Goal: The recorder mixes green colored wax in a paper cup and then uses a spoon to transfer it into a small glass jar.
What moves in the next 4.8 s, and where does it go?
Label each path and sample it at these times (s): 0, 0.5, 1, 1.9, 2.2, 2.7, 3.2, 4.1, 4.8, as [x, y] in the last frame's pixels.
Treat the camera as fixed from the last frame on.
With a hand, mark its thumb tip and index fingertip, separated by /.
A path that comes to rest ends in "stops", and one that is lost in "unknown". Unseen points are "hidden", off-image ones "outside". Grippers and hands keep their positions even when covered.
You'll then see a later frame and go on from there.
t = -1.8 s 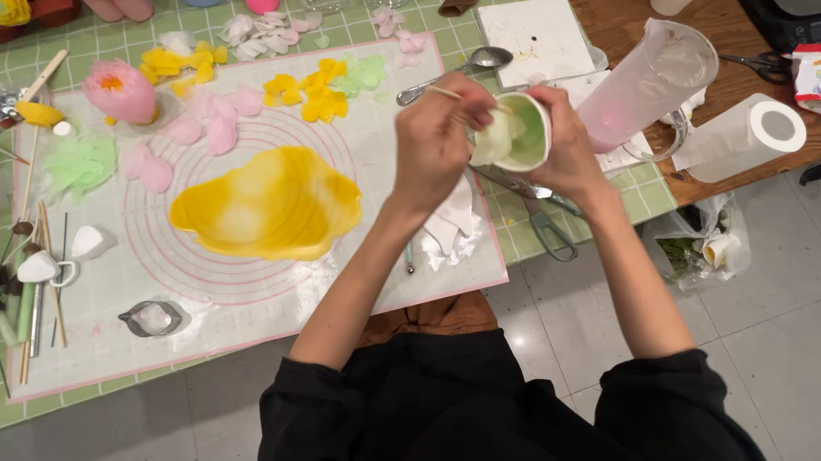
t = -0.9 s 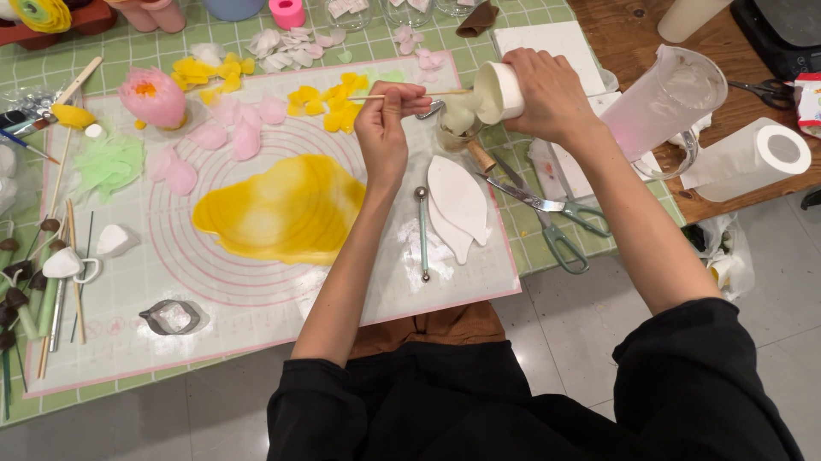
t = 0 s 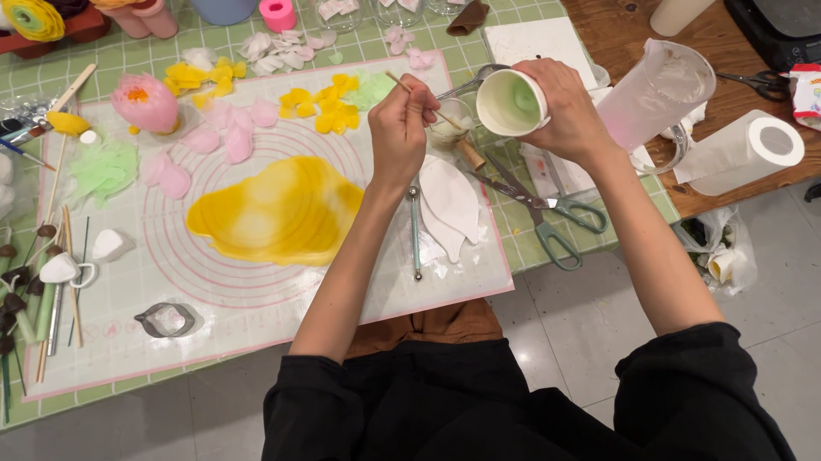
white paper cup: [513, 102] [502, 106] [486, 103] [500, 88] [520, 155] [508, 166] [498, 164] [540, 175] [528, 184]
thin wooden stirring stick: [423, 101] [407, 89] [437, 74] [438, 83] [455, 76] [446, 75] [448, 80] [495, 170] [494, 204]
left hand: [422, 83]/[431, 105] [401, 65]/[413, 86] [444, 46]/[446, 69] [443, 71]/[447, 82] [469, 64]/[462, 78] [457, 50]/[452, 56] [462, 63]/[447, 79] [494, 142]/[505, 153] [508, 207]/[503, 199]
right hand: [508, 131]/[513, 73] [504, 142]/[501, 78] [494, 131]/[482, 72] [497, 129]/[502, 66] [519, 186]/[490, 141] [513, 181]/[482, 142] [503, 176]/[472, 141] [504, 195]/[537, 147] [495, 208]/[528, 164]

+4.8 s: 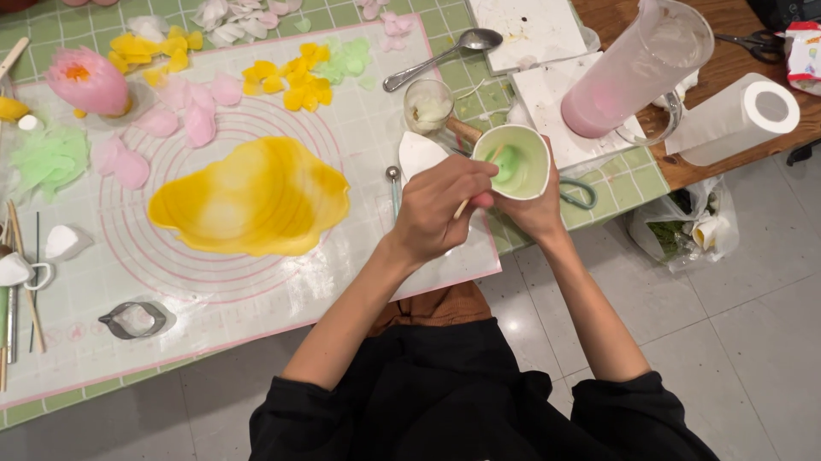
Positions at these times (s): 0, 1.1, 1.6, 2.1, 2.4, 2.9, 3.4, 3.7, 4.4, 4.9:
white paper cup: [513, 163] [508, 164] [506, 172] [508, 173] [508, 174] [505, 170] [502, 170] [501, 173] stops
thin wooden stirring stick: [475, 190] [452, 134] [475, 152] [496, 138] [503, 131] [460, 153] [451, 157] [458, 161] [476, 161] [469, 177]
left hand: [490, 192]/[485, 185] [444, 123]/[458, 132] [473, 145]/[482, 148] [506, 130]/[495, 132] [518, 115]/[507, 126] [451, 137]/[466, 157] [453, 153]/[459, 161] [459, 158]/[464, 162] [474, 160]/[483, 163] [481, 178]/[481, 177]
right hand: [479, 189]/[513, 141] [480, 192]/[495, 145] [484, 203]/[497, 147] [485, 201]/[500, 146] [483, 203]/[498, 144] [485, 198]/[501, 148] [483, 198]/[498, 146] [481, 203]/[499, 150] [479, 201]/[506, 143] [481, 202]/[502, 149]

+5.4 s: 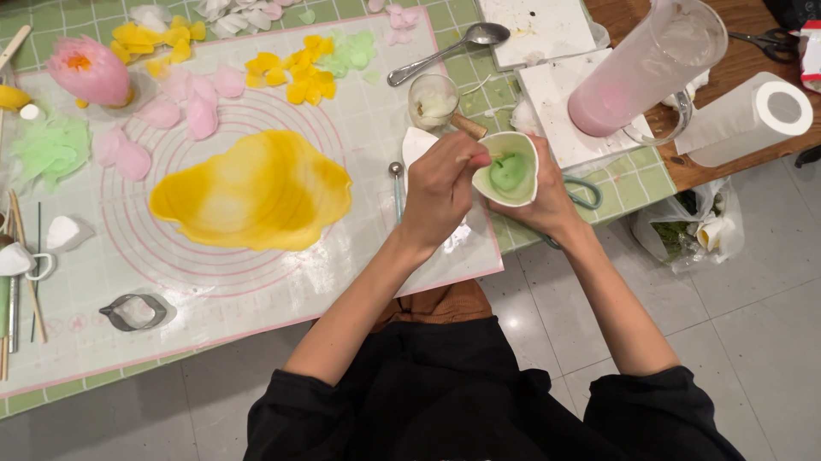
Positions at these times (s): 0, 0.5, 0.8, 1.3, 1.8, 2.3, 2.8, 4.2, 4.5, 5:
white paper cup: [507, 169] [509, 165] [508, 164] [496, 167] [494, 170] [501, 168] [499, 171] [508, 174] [540, 162] [560, 160]
thin wooden stirring stick: [485, 160] [472, 151] [459, 161] [436, 168] [435, 168] [451, 169] [451, 170] [459, 187] [474, 179] [494, 168]
left hand: [483, 155]/[479, 158] [459, 132]/[468, 144] [455, 154]/[464, 163] [449, 170]/[449, 165] [448, 180]/[444, 184] [454, 168]/[445, 174] [465, 175]/[456, 180] [474, 192]/[471, 192] [515, 176]/[505, 180] [523, 168]/[525, 156]
right hand: [488, 198]/[507, 142] [490, 190]/[507, 142] [485, 190]/[511, 139] [475, 199]/[500, 137] [480, 198]/[502, 138] [481, 201]/[502, 138] [481, 202]/[501, 139] [482, 195]/[506, 146] [505, 174]/[542, 127] [515, 169]/[569, 124]

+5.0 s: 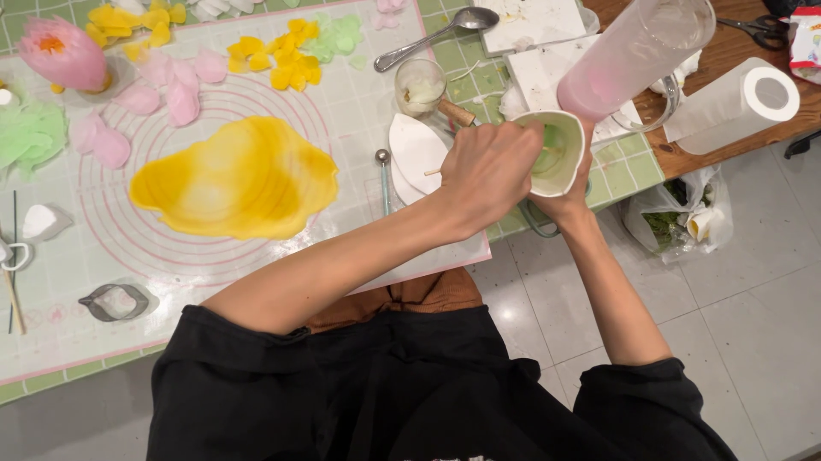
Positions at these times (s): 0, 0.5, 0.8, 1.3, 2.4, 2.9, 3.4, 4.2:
white paper cup: [552, 152] [543, 152] [557, 143] [555, 154] [544, 155] [520, 175] [514, 177] [537, 139]
thin wooden stirring stick: [485, 160] [482, 160] [485, 160] [497, 144] [496, 149] [485, 126] [481, 132] [452, 143]
left hand: [514, 160]/[515, 148] [506, 153]/[509, 139] [509, 166]/[509, 157] [519, 146]/[523, 139] [517, 158]/[513, 161] [497, 148]/[513, 145] [481, 158]/[501, 153] [475, 155]/[476, 154]
right hand: [506, 161]/[560, 115] [504, 164]/[551, 116] [515, 160]/[564, 114] [507, 173]/[555, 121] [502, 173]/[534, 121] [494, 189]/[521, 132] [492, 189]/[520, 136] [501, 159]/[543, 110]

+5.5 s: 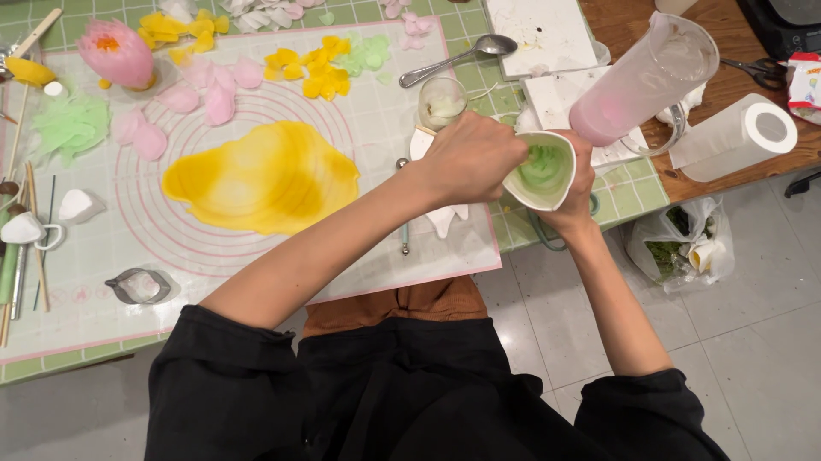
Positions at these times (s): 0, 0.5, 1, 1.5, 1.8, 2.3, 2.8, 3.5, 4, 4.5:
white paper cup: [541, 170] [540, 170] [545, 162] [554, 161] [552, 163] [538, 171] [532, 173] [534, 175] [547, 167] [544, 149]
thin wooden stirring stick: [475, 150] [479, 172] [489, 160] [478, 155] [480, 159] [480, 164] [487, 165] [484, 144] [473, 161] [473, 172]
left hand: [488, 172]/[494, 167] [491, 195]/[495, 191] [513, 174]/[509, 178] [505, 164]/[508, 153] [508, 165]/[512, 154] [493, 189]/[497, 184] [502, 175]/[497, 184] [482, 172]/[498, 158] [515, 175]/[499, 167] [498, 169]/[500, 167]
right hand: [507, 175]/[552, 137] [506, 179]/[553, 138] [509, 175]/[555, 129] [513, 167]/[571, 127] [510, 169]/[564, 131] [504, 178]/[543, 136] [498, 187]/[525, 144] [505, 176]/[539, 140] [519, 148]/[567, 132] [514, 145]/[572, 120]

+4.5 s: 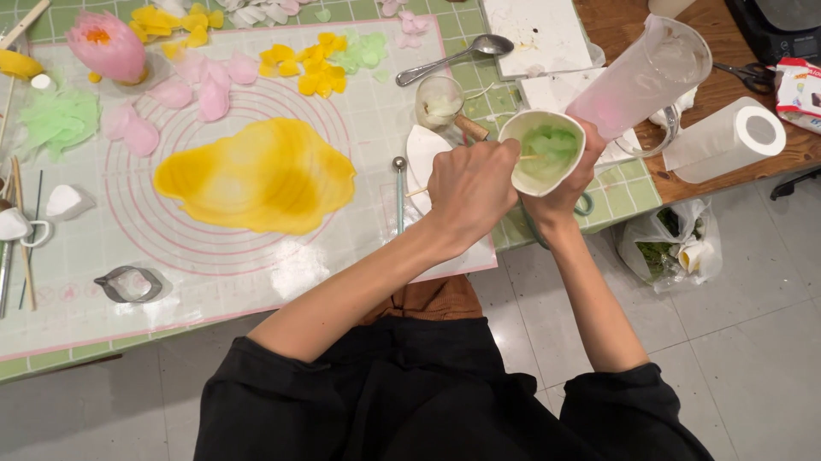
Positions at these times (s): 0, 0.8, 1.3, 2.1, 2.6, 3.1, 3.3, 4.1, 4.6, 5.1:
white paper cup: [543, 152] [536, 173] [553, 174] [556, 166] [539, 151] [526, 76] [499, 56] [470, 63] [493, 57] [495, 48]
thin wooden stirring stick: [472, 175] [485, 178] [478, 174] [466, 180] [469, 130] [424, 79] [395, 74] [385, 93] [375, 102] [395, 68]
left hand: [497, 172]/[499, 170] [506, 179]/[508, 182] [501, 191]/[504, 180] [494, 189]/[492, 189] [506, 140]/[513, 134] [472, 119]/[452, 88] [419, 70]/[423, 70] [405, 93]/[413, 91] [387, 109]/[390, 104] [418, 68]/[425, 69]
right hand: [513, 148]/[571, 124] [505, 171]/[555, 143] [519, 169]/[573, 145] [520, 170]/[571, 132] [520, 146]/[545, 107] [531, 101]/[552, 31] [512, 79]/[517, 12] [489, 69]/[477, 24] [511, 71]/[505, 15] [514, 72]/[510, 10]

